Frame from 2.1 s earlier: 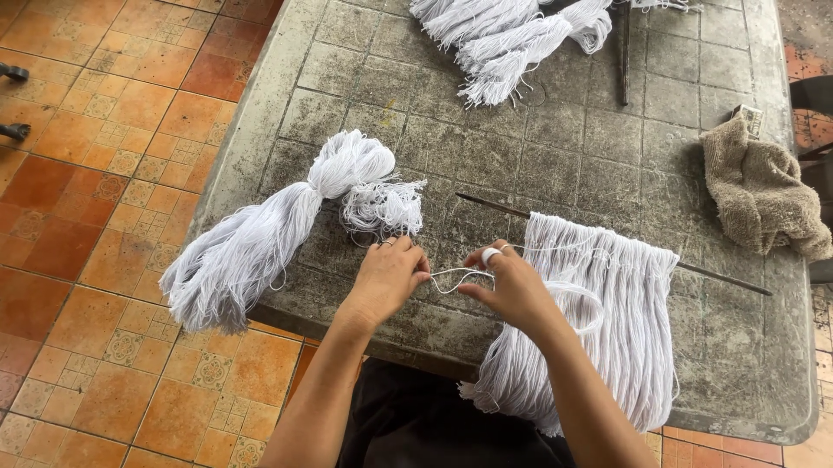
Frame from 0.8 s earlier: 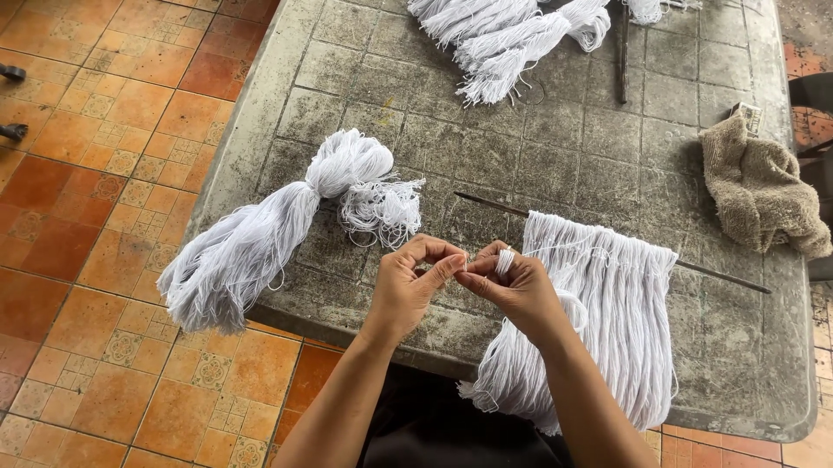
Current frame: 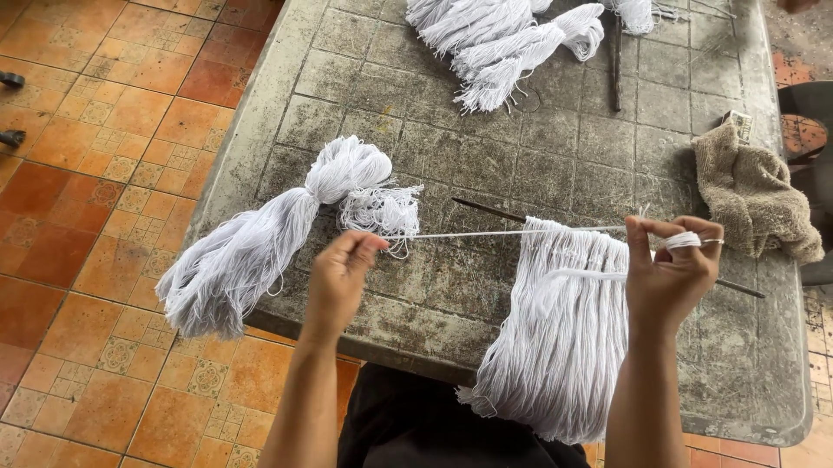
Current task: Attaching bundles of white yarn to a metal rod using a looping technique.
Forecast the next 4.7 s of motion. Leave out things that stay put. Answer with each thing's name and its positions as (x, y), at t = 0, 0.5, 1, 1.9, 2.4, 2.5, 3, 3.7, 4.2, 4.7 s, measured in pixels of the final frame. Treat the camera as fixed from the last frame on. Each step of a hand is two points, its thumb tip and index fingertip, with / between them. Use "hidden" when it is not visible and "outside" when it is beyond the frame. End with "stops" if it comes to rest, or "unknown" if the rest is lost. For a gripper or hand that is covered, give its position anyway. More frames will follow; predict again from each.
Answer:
thin hank of white yarn: (622, 273) (519, 257) (524, 279) (552, 262) (509, 296) (508, 297) (508, 296) (497, 295) (504, 294) (507, 296)
white yarn strand: (508, 233) (469, 266) (482, 293) (511, 265) (506, 254) (509, 254) (509, 251) (491, 263) (485, 255) (484, 272)
left hand: (378, 246)/(389, 248) (461, 270)/(461, 268) (482, 288)/(485, 287) (507, 272)/(501, 266) (495, 255)/(493, 245) (500, 261)/(496, 253) (509, 262)/(509, 253) (473, 244)/(472, 254) (474, 249)/(473, 261) (479, 259)/(477, 260)
right hand: (630, 219)/(641, 224) (470, 272)/(470, 266) (464, 293)/(459, 280) (497, 262)/(505, 255) (514, 258)/(509, 262) (513, 259)/(508, 263) (515, 258)/(510, 266) (509, 253)/(492, 266) (494, 255)/(493, 255) (491, 270)/(491, 268)

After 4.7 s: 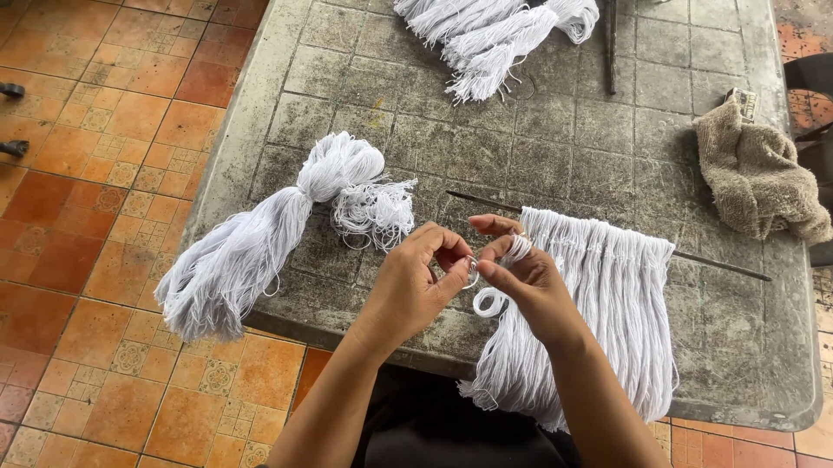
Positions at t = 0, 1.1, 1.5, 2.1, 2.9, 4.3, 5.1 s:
thin hank of white yarn: (495, 294) (482, 292) (510, 256) (507, 268) (512, 262) (502, 275) (506, 276)
white yarn strand: (471, 270) (481, 250) hidden hidden hidden hidden hidden
left hand: (466, 257)/(464, 259) (468, 246)/(464, 249) (497, 267)/(488, 262) (491, 263)/(476, 262) (501, 270)/(488, 270) (496, 274)/(504, 260) (491, 286)/(494, 278)
right hand: (477, 268)/(477, 266) (493, 260)/(493, 283) (532, 235)/(478, 218) (546, 235)/(496, 213) (538, 237)/(492, 224) (526, 238)/(481, 219) (514, 238)/(468, 227)

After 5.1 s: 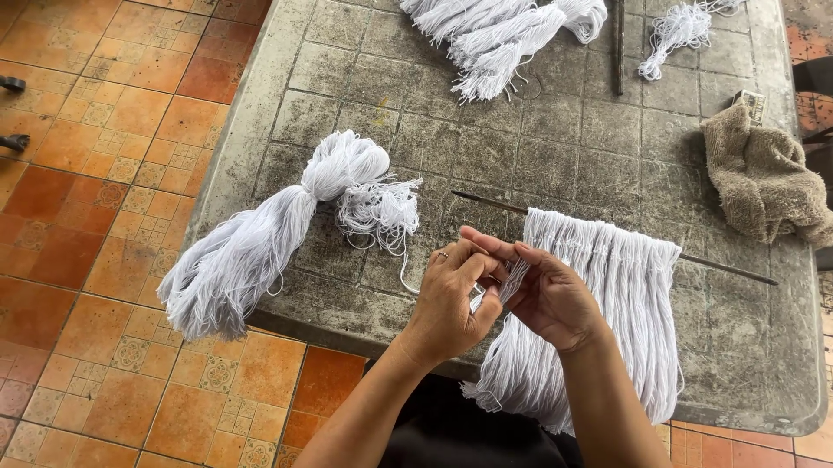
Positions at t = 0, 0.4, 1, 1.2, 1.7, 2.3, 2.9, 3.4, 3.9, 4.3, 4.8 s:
thin hank of white yarn: (510, 282) (511, 286) (503, 285) (507, 277) (509, 275) (503, 282) (476, 287) (475, 295) (597, 372) (579, 392) (633, 303)
small tangled clump of white yarn: (379, 211) (379, 211) (379, 211) (379, 211) (379, 211) (379, 211) (393, 222) (393, 224) (410, 213) (386, 200) (386, 200)
white yarn strand: hidden hidden hidden hidden hidden hidden hidden hidden (473, 278) (470, 337) (565, 269)
left hand: (495, 292)/(498, 284) (496, 297)/(499, 289) (476, 275)/(477, 272) (498, 280)/(486, 287) (492, 280)/(491, 290) (482, 281)/(476, 290) (396, 255)/(396, 223) (406, 253)/(412, 225) (430, 238)/(429, 230) (432, 239)/(448, 204) (442, 281)/(456, 255)
right hand: (519, 243)/(472, 231) (517, 246)/(477, 237) (523, 237)/(479, 232) (531, 239)/(490, 225) (541, 235)/(504, 220) (554, 223)/(527, 221) (445, 252)/(451, 243) (438, 258)/(444, 254) (616, 387)/(627, 409) (600, 373)/(596, 382) (737, 244)/(752, 282)

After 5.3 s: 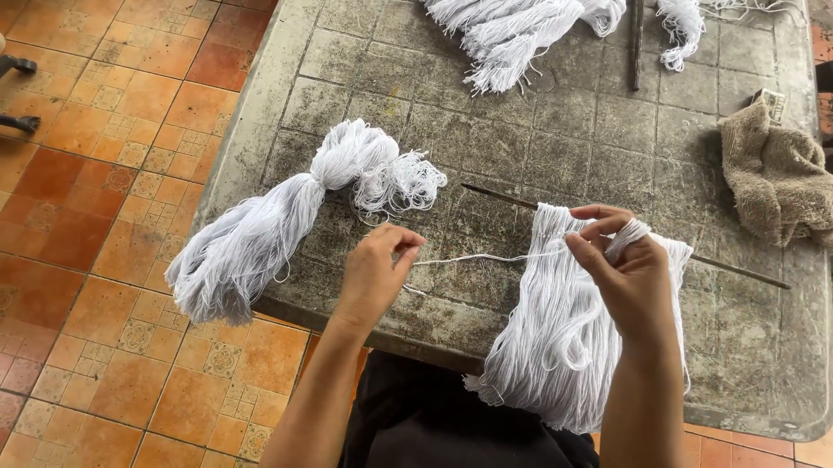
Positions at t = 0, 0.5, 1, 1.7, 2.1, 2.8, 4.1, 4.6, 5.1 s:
thin hank of white yarn: (599, 292) (590, 287) (574, 272) (573, 320) (577, 278) (530, 259) (542, 250) (618, 279) (547, 248)
white yarn strand: (484, 257) (487, 257) (462, 250) (469, 255) (470, 262) (492, 253) (501, 247) (518, 225) (499, 251)
left hand: (416, 255)/(420, 246) (451, 268)/(447, 263) (444, 247)/(437, 256) (413, 270)/(404, 273) (439, 274)/(427, 279) (497, 258)/(494, 254) (495, 269)/(500, 242) (388, 231)/(387, 227) (486, 246)/(490, 249)
right hand: (574, 239)/(584, 244) (563, 244)/(578, 235) (480, 258)/(480, 268) (533, 234)/(534, 247) (485, 273)/(500, 278) (483, 268)/(480, 269) (506, 255)/(507, 258) (653, 224)/(664, 223) (503, 256)/(497, 255)

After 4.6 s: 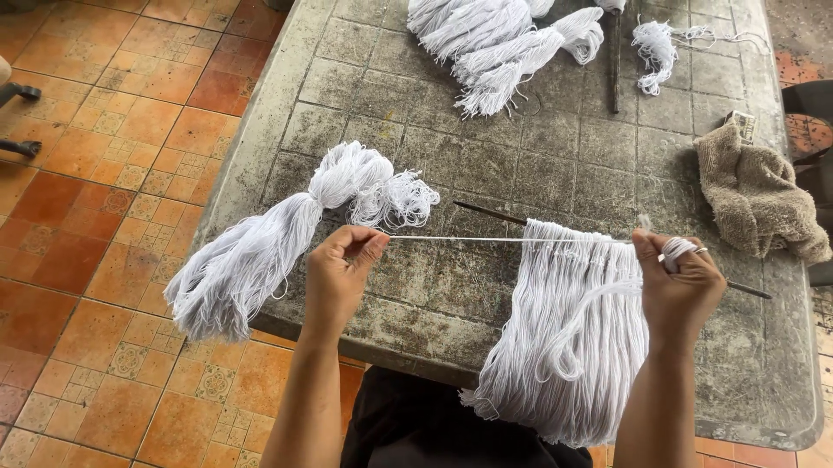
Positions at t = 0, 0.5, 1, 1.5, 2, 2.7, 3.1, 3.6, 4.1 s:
thin hank of white yarn: (605, 291) (535, 261) (538, 236) (535, 320) (531, 322) (524, 317) (523, 317) (519, 314) (517, 313)
white yarn strand: (508, 239) (489, 263) (487, 242) (475, 267) (490, 266) (508, 265) (516, 257) (505, 263) (488, 268)
left hand: (383, 246)/(382, 243) (477, 259)/(481, 261) (465, 273)/(474, 267) (495, 259)/(503, 249) (515, 295)/(514, 286) (497, 262)/(510, 261) (505, 265)/(514, 261) (493, 261)/(489, 262) (472, 250)/(466, 243)
right hand: (636, 238)/(646, 236) (493, 268)/(488, 268) (488, 243)/(485, 236) (508, 287)/(510, 274) (519, 259)/(520, 257) (517, 266)/(512, 272) (525, 258)/(508, 266) (521, 258)/(502, 272) (500, 273)/(493, 270)

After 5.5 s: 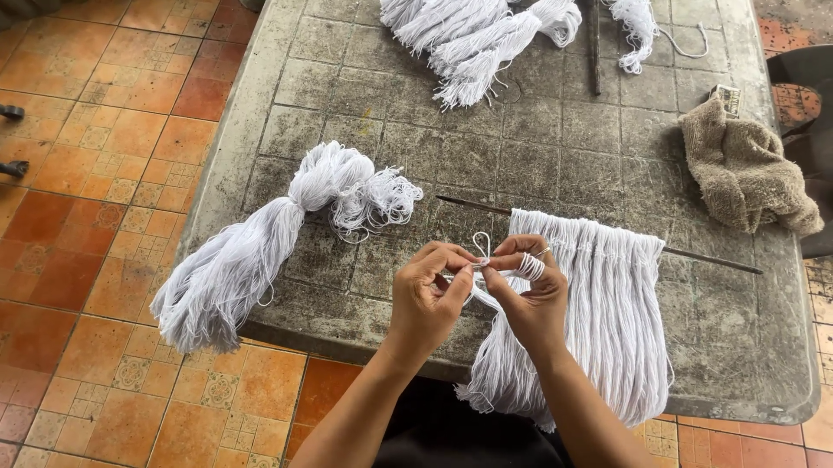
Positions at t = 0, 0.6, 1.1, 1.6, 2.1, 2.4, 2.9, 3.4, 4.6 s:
thin hank of white yarn: (500, 302) (501, 300) (497, 299) (487, 287) (486, 298) (481, 310) (482, 300) (483, 284) (507, 272)
white yarn strand: (482, 255) (493, 263) (476, 266) (485, 263) (476, 267) (455, 260) (466, 283) (477, 265) hidden
left hand: (470, 266)/(474, 273) (477, 260)/(477, 242) (467, 254)/(467, 258) (470, 257)/(470, 277) (469, 266)/(465, 280) (437, 243)/(440, 253) (460, 282)/(456, 290) (459, 255)/(462, 253) (482, 272)/(449, 228)
right hand: (480, 270)/(485, 264) (488, 280)/(484, 278) (491, 268)/(472, 269) (502, 261)/(497, 271) (498, 264)/(489, 269) (478, 275)/(473, 285) (469, 287)/(456, 260) (481, 277)/(475, 285) (540, 238)/(501, 221)

